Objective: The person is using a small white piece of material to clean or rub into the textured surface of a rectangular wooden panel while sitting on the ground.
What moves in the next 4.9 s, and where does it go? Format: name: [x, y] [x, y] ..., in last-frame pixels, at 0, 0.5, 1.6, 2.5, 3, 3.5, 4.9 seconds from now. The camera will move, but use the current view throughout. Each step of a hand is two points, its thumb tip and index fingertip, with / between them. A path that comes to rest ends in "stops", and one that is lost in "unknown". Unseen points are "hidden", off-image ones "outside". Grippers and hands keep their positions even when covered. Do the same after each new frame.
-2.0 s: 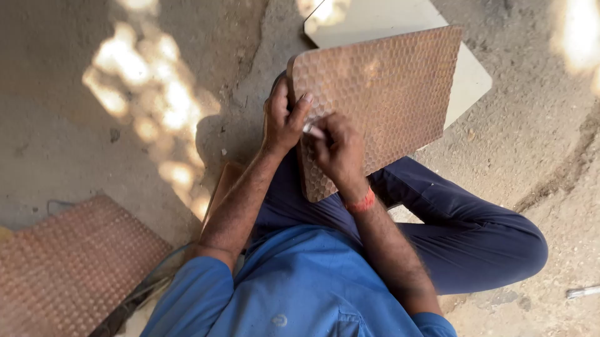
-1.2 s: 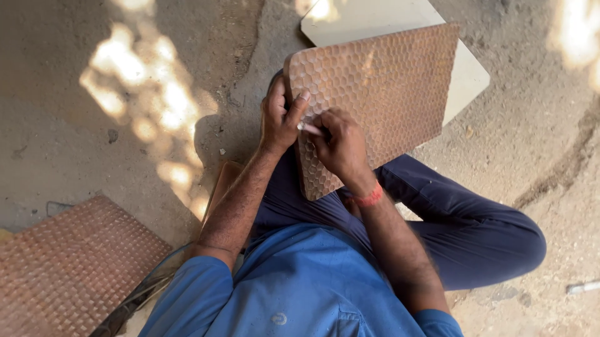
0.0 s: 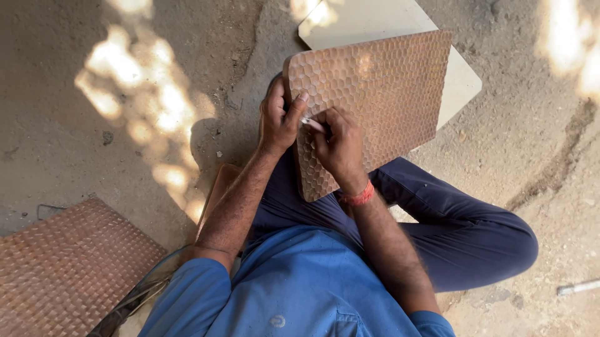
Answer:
small rolled white sandpaper piece: [313, 124] [315, 128] [354, 119] [326, 119] [329, 119] stops
right hand: [313, 125]/[319, 122] [316, 133]/[319, 125] [343, 122]/[344, 121] [322, 122]/[328, 122] [322, 121]/[330, 122] [329, 131]/[332, 127] [328, 126]/[335, 124]

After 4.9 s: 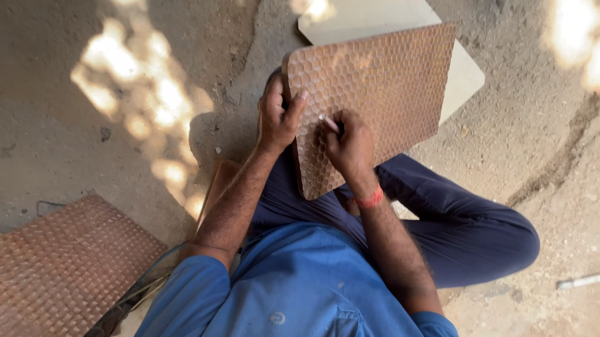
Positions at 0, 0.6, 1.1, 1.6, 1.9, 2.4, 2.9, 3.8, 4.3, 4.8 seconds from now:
small rolled white sandpaper piece: [329, 123] [328, 125] [338, 113] [330, 115] [329, 116] [331, 106] [331, 112] [331, 107] [335, 110] [329, 106]
right hand: [327, 125]/[334, 123] [322, 125]/[330, 126] [339, 117]/[340, 111] [326, 118]/[334, 117] [330, 122]/[330, 118] [323, 109]/[330, 111] [324, 112]/[329, 115] [329, 113]/[331, 112] [327, 113]/[329, 108] [325, 108]/[333, 108]

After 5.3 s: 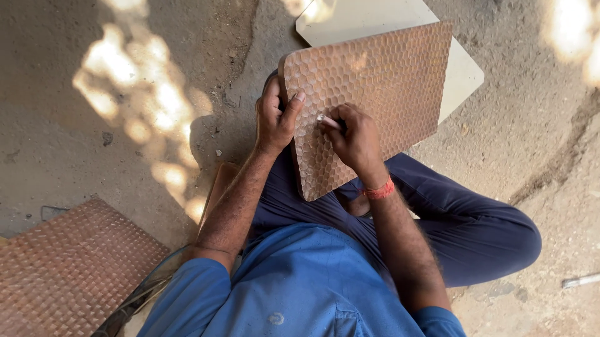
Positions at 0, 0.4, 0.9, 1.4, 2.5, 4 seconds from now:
brown honeycomb-textured wooden panel: [362, 100] [363, 100] [365, 99] [382, 101] [384, 103] [389, 99]
small rolled white sandpaper piece: [328, 122] [316, 148] [332, 133] [355, 88] [410, 94] [424, 162]
left hand: [300, 94]/[295, 80] [299, 93]/[294, 79] [298, 94]/[294, 78] [323, 77]/[318, 46] [331, 56]/[326, 23] [324, 52]/[318, 30]
right hand: [324, 126]/[332, 121] [315, 147]/[319, 138] [334, 131]/[330, 123] [342, 88]/[349, 91] [400, 93]/[403, 97] [445, 156]/[435, 153]

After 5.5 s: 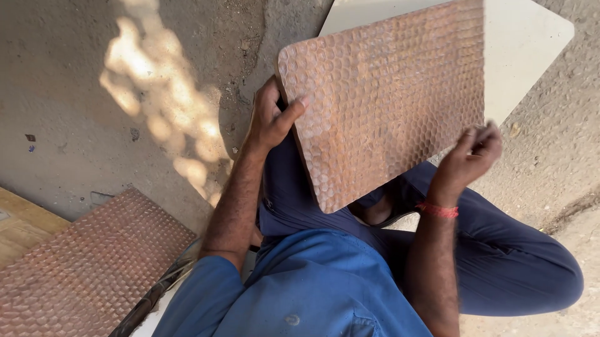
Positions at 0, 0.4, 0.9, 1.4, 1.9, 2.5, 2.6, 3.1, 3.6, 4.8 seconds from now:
brown honeycomb-textured wooden panel: [386, 99] [389, 85] [383, 93] stops
small rolled white sandpaper piece: hidden [371, 138] [336, 141] [320, 147] [319, 145] [323, 152] [339, 142] [324, 146] [318, 153] [315, 150]
left hand: [303, 102]/[301, 78] [303, 118]/[298, 74] [300, 123]/[298, 75] [301, 123]/[296, 77] [299, 120]/[294, 76] stops
right hand: [475, 132]/[476, 138] [360, 141]/[383, 129] [338, 147]/[344, 140] [321, 152]/[325, 138] [321, 152]/[323, 144] [326, 157]/[326, 146] [341, 151]/[337, 144] [326, 150]/[330, 141] [318, 152]/[326, 147] [317, 149]/[321, 143]

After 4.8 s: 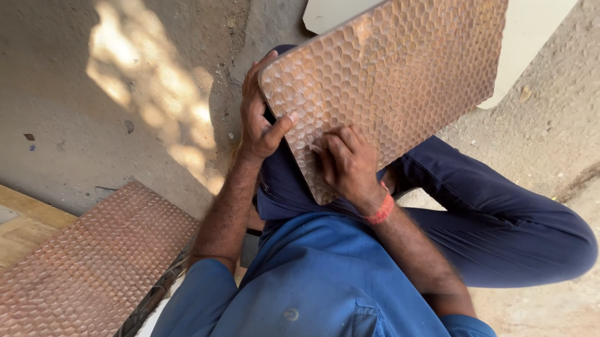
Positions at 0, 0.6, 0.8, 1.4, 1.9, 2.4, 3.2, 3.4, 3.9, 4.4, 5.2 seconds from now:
small rolled white sandpaper piece: [316, 148] [337, 136] [324, 132] [320, 129] [320, 135] [322, 133] [319, 130] [327, 131] [345, 135] [363, 138] [322, 130]
right hand: [318, 146]/[322, 140] [337, 140]/[338, 137] [326, 131]/[332, 130] [326, 133]/[329, 133] [326, 135]/[329, 132] [322, 145]/[324, 133] [325, 147]/[323, 128] [325, 149]/[321, 134] [327, 151]/[319, 131] [367, 129]/[361, 124] [325, 136]/[325, 128]

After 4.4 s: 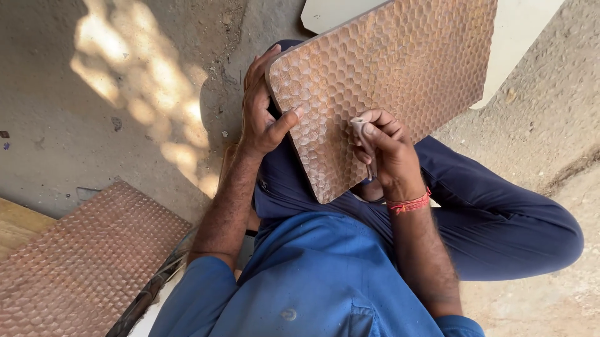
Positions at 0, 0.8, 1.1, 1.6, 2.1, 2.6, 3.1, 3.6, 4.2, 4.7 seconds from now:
small rolled white sandpaper piece: [362, 136] [322, 128] [320, 130] [311, 140] hidden hidden hidden hidden hidden hidden
right hand: [365, 126]/[359, 122] [325, 133]/[325, 125] [324, 133]/[326, 122] [313, 145]/[312, 135] [315, 140]/[313, 129] [317, 142]/[314, 130] [327, 156]/[318, 140] [320, 151]/[314, 135] [317, 149]/[312, 133] [319, 145]/[313, 126]

